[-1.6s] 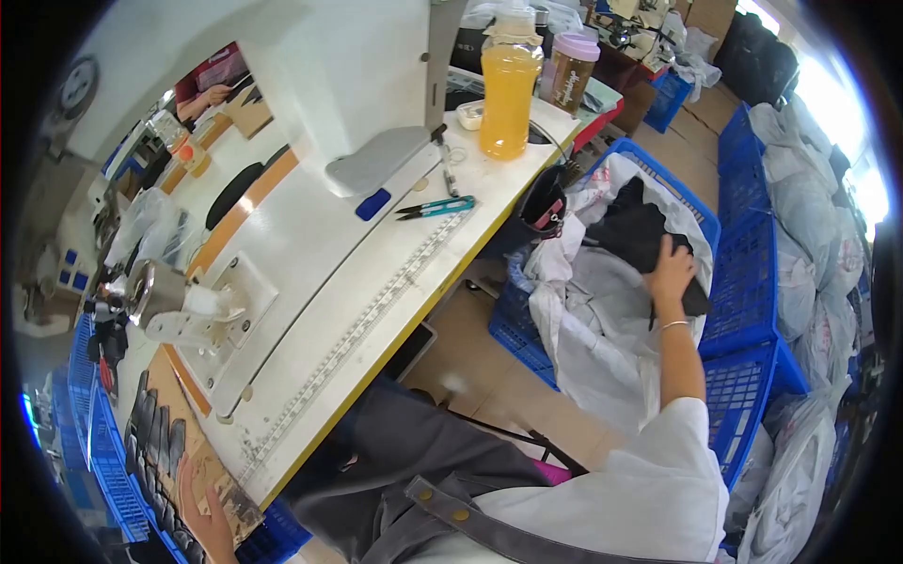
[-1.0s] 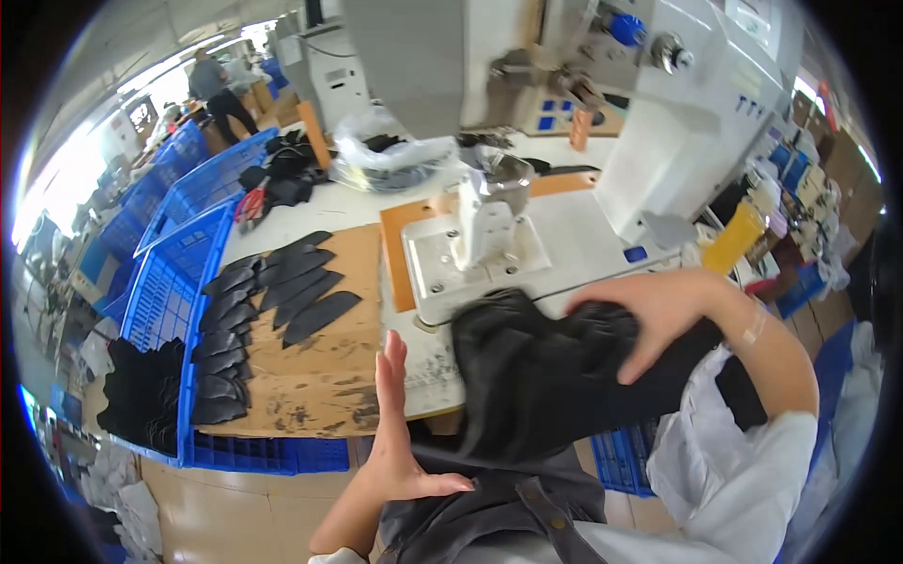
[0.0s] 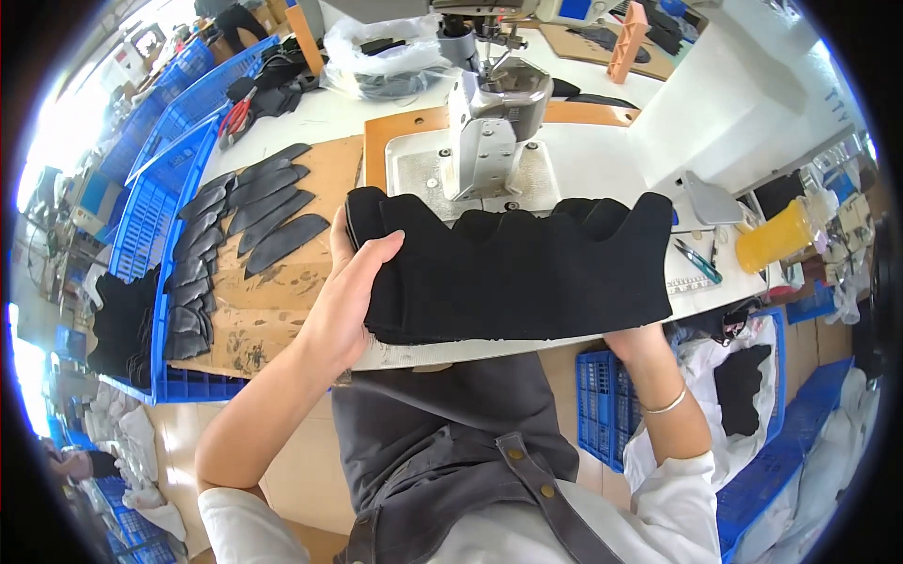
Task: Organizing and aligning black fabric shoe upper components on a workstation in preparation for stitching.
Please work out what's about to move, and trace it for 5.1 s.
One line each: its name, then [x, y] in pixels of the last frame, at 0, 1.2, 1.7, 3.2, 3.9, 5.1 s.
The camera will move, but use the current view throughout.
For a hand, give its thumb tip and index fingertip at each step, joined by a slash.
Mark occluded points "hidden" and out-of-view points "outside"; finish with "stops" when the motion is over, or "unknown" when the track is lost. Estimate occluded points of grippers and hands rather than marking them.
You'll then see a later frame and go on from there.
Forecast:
stack of black fabric shoe uppers: [511, 275] [454, 278] stops
black leaf-shaped piece: hidden hidden hidden [261, 193] [390, 176] [502, 294]
left hand: [393, 233]/[362, 209] [371, 441]/[371, 446] [369, 376]/[360, 377] [252, 214]/[248, 183] [264, 269]/[237, 199] [376, 377]/[429, 182]
right hand: [620, 264]/[603, 240] [560, 136]/[537, 127] [558, 117]/[529, 115] [738, 287]/[719, 254] [422, 230]/[417, 200] [540, 314]/[496, 259]

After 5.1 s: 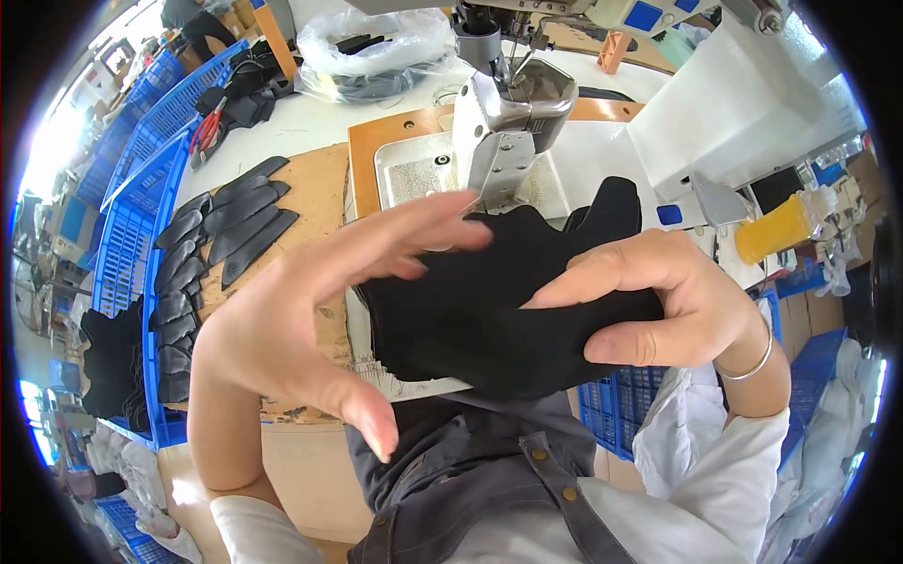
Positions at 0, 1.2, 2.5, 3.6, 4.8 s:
black fabric shoe upper: [505, 275] [505, 275] [505, 275] [505, 275] [477, 259]
black leaf-shaped piece: [543, 338] [518, 305] [500, 317] [519, 301] [511, 278]
left hand: [418, 445]/[449, 210] [499, 342]/[445, 316] [465, 337]/[424, 321] [514, 365]/[536, 330] [361, 264]/[342, 255]
right hand: [583, 355]/[535, 301] [546, 342]/[532, 280] [551, 344]/[545, 281] [591, 307]/[620, 297] [694, 237]/[663, 194]

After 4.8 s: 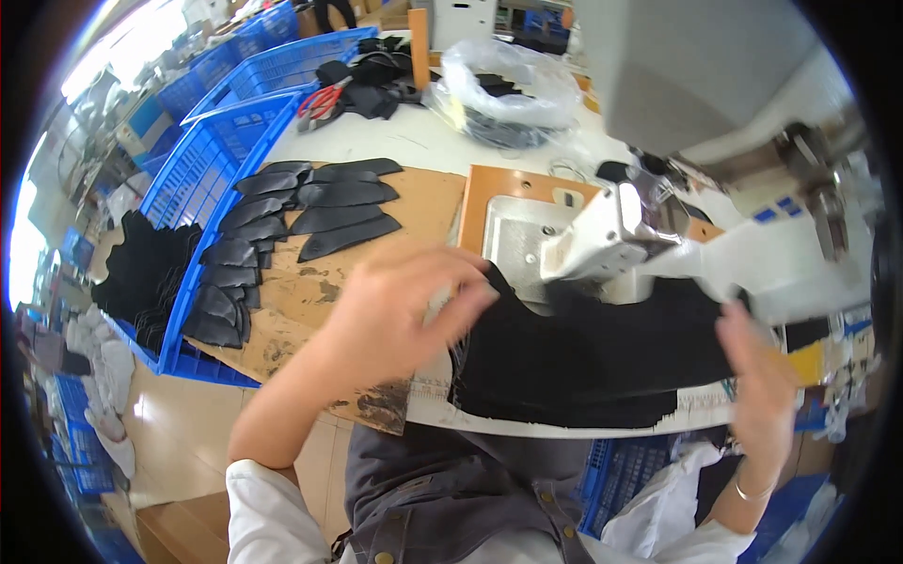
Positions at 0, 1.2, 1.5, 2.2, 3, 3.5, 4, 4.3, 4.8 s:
black fabric shoe upper: [600, 343] [552, 190] stops
bunch of overlapping dark leaf-shaped pieces: [346, 207] [346, 207] [358, 244] [381, 240] [312, 237] [355, 300] [363, 313] stops
black leaf-shaped piece: hidden hidden hidden hidden hidden hidden [307, 273] [317, 277] [338, 282]
left hand: [480, 302]/[464, 287] [382, 259]/[382, 233] [295, 195]/[296, 170] [321, 198]/[307, 174] [275, 178]/[280, 167] [307, 276]/[328, 289] [321, 307]/[324, 298] [314, 329]/[306, 315] [337, 330]/[312, 285]
right hand: [737, 368]/[728, 327] [574, 320]/[555, 284] [396, 221]/[406, 184] [419, 210]/[423, 204] [372, 218]/[344, 207] [367, 265]/[370, 250] [302, 297]/[335, 287] [334, 289]/[347, 283] [359, 278]/[364, 272]

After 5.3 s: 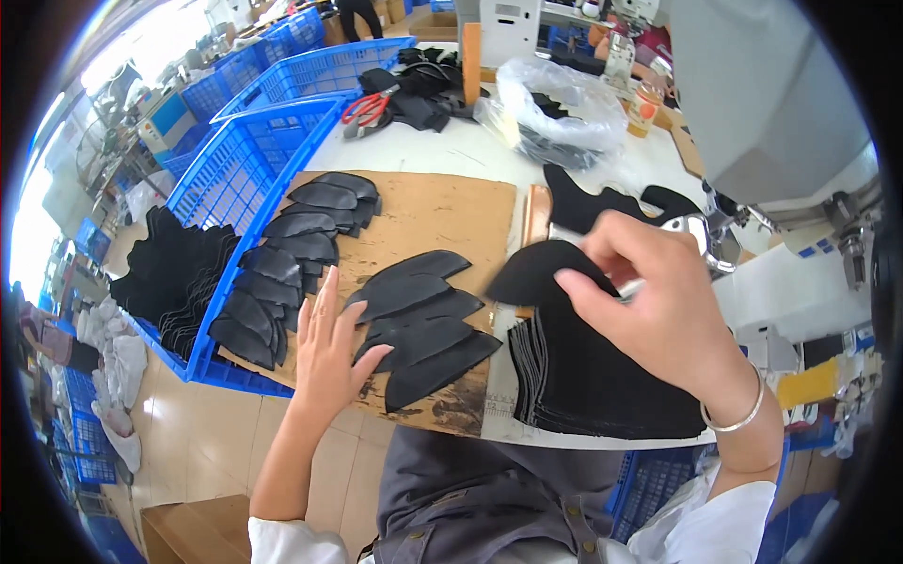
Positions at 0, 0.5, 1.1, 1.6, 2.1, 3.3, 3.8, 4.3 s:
black leaf-shaped piece: [547, 271] [679, 359] [654, 381] [640, 392] [639, 394] [626, 398] [625, 399] [618, 390]
left hand: [383, 349]/[359, 303] [336, 327]/[328, 287] [631, 407]/[602, 385] [613, 418]/[590, 385] [610, 420]/[593, 383] [584, 396]/[561, 381] [578, 410]/[558, 392] [607, 451]/[631, 405]
right hand: [580, 277]/[608, 271] [703, 386]/[728, 384] [676, 412]/[700, 409] [662, 420]/[700, 416] [664, 421]/[699, 418] [643, 434]/[678, 337] [644, 433]/[679, 342] [674, 404]/[678, 368]

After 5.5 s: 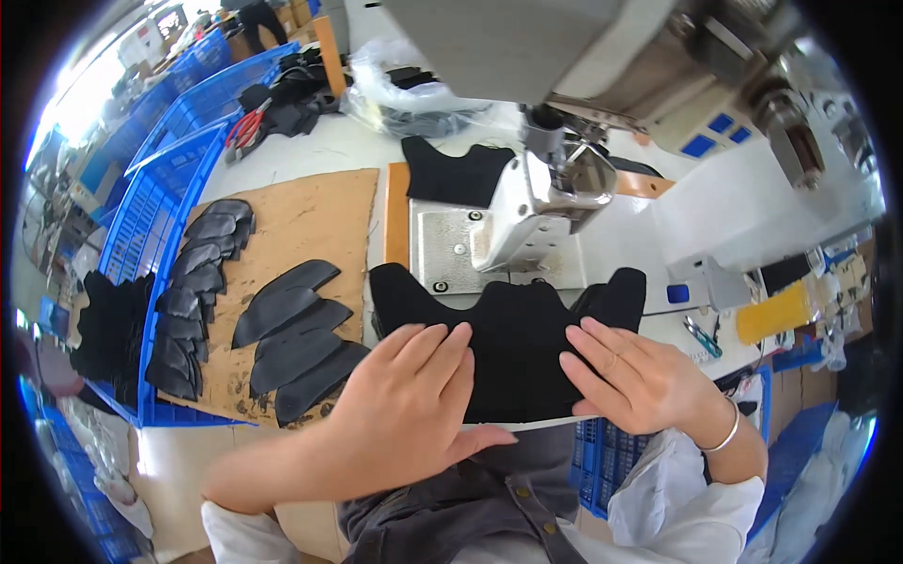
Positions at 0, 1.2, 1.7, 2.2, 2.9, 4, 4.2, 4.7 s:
black fabric shoe upper: [511, 347] [489, 175] [452, 179] stops
black leaf-shaped piece: hidden hidden [313, 286] [315, 280] [291, 301] [142, 391] [205, 457] [200, 269]
black leaf-shaped piece: hidden hidden hidden [320, 267] [306, 271] [287, 288] [281, 281] [296, 258]
left hand: [495, 441]/[467, 353] [466, 227]/[476, 149] [326, 292]/[325, 276] [319, 314]/[311, 297] [287, 313]/[285, 309] [129, 388]/[128, 392] [159, 425]/[152, 418] [187, 326]/[178, 313]
right hand: [575, 405]/[575, 356] [643, 294]/[637, 289] [663, 339]/[652, 325] [337, 305]/[346, 280] [351, 297]/[354, 284] [346, 294]/[322, 275] [347, 301]/[334, 268] [300, 259]/[358, 254]

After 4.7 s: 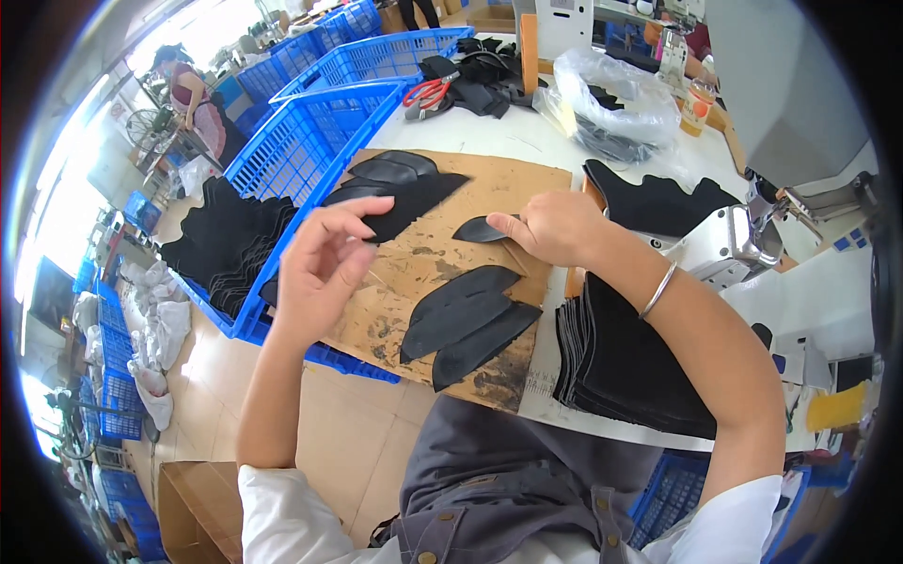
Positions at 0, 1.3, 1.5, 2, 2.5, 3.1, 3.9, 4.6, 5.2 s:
black leaf-shaped piece: [409, 204] [629, 385] [688, 395] [687, 383] [688, 385] [690, 387] [670, 388] [668, 390] [685, 385]
black leaf-shaped piece: [487, 228] [423, 255] stops
left hand: [371, 255]/[369, 238] [661, 377]/[659, 377] [655, 439]/[632, 400] [665, 406]/[640, 366] [655, 410]/[644, 367] [653, 410]/[643, 370] [636, 395]/[611, 374] [632, 391]/[612, 372] [634, 438]/[656, 391]
right hand: [492, 231]/[540, 245] [691, 463]/[700, 388] [703, 432]/[719, 343] [702, 410]/[715, 363] [696, 418]/[709, 373] [686, 428]/[706, 366] [683, 432]/[703, 345] [685, 432]/[704, 344] [680, 422]/[703, 346]

